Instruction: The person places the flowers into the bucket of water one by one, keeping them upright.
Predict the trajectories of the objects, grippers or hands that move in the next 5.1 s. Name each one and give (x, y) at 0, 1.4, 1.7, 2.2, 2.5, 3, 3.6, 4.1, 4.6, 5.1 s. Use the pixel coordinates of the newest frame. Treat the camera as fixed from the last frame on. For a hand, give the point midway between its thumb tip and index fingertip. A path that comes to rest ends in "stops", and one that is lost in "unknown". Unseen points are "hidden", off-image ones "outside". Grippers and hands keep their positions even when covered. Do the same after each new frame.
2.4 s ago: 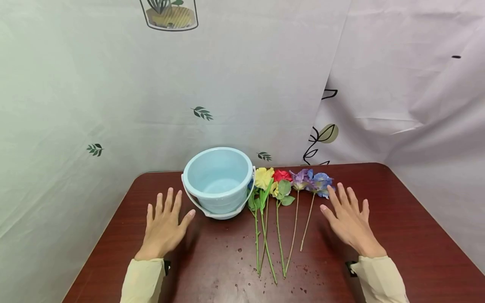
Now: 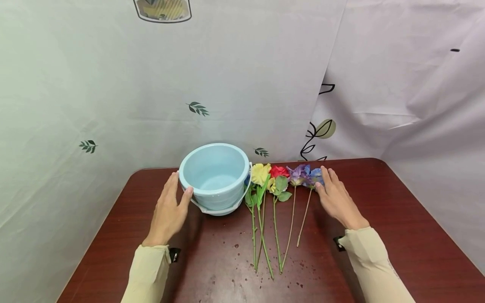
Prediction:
blue iris flower: (314, 178) (314, 178) (314, 178) (314, 178) (314, 178) (314, 178) (316, 177) (316, 176) (319, 171) (325, 165)
right hand: (319, 175) (318, 173) (317, 175) (316, 179) (316, 182) (315, 184) (314, 185) (319, 186) (326, 184) (329, 181)

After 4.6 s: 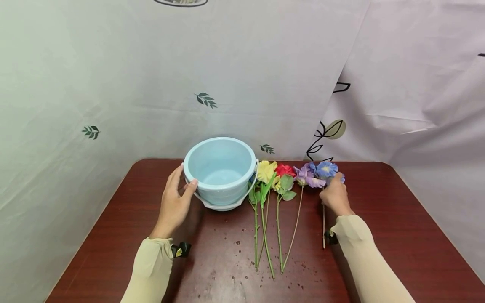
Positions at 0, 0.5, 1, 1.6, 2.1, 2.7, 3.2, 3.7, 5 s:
blue iris flower: (327, 173) (333, 167) (333, 154) (330, 146) (327, 140) (327, 129) (325, 122) (321, 115) (300, 122)
right hand: (333, 186) (336, 183) (334, 170) (325, 164) (319, 160) (312, 153) (306, 146) (302, 140) (274, 140)

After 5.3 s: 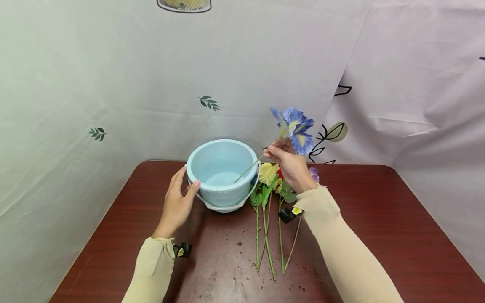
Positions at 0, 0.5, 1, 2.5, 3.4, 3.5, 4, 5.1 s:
blue iris flower: (291, 128) (285, 130) (276, 132) (259, 138) (248, 134) stops
right hand: (269, 146) (262, 146) (257, 150) (248, 155) (258, 154) (263, 152) (283, 152) (305, 176)

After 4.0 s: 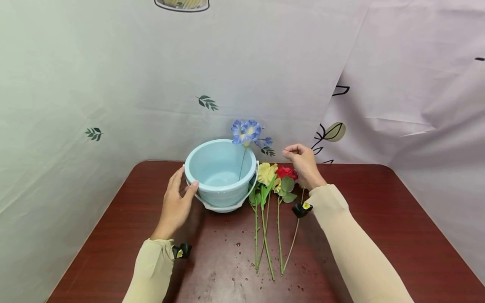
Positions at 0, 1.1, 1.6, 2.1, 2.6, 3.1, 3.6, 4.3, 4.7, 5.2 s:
purple iris flower: (308, 178) (308, 178) (308, 178) (308, 178) (306, 180) (306, 178) (308, 173) (314, 162) (314, 156) (313, 148)
right hand: (282, 152) (303, 176) (307, 189) (307, 197) (302, 199) (304, 200) (306, 194) (310, 182) (309, 176) (305, 166)

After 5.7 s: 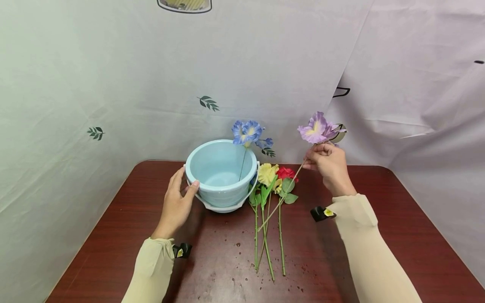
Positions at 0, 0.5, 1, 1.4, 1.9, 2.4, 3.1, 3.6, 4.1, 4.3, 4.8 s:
purple iris flower: (319, 131) (324, 123) (329, 118) (336, 117) (335, 118) (332, 118) (290, 132) (276, 139) (276, 140) (276, 140) (272, 139)
right hand: (304, 153) (305, 144) (307, 139) (310, 133) (305, 130) (301, 129) (267, 144) (259, 149) (258, 151) (259, 153) (266, 160)

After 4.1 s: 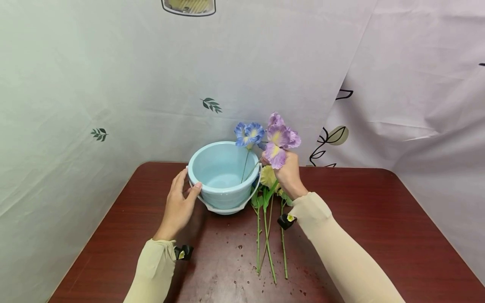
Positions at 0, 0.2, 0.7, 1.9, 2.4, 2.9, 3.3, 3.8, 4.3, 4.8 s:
right hand: (261, 153) (262, 155) (269, 161) (301, 163) (302, 174) (291, 190) (284, 206) (282, 213) (282, 213) (288, 209)

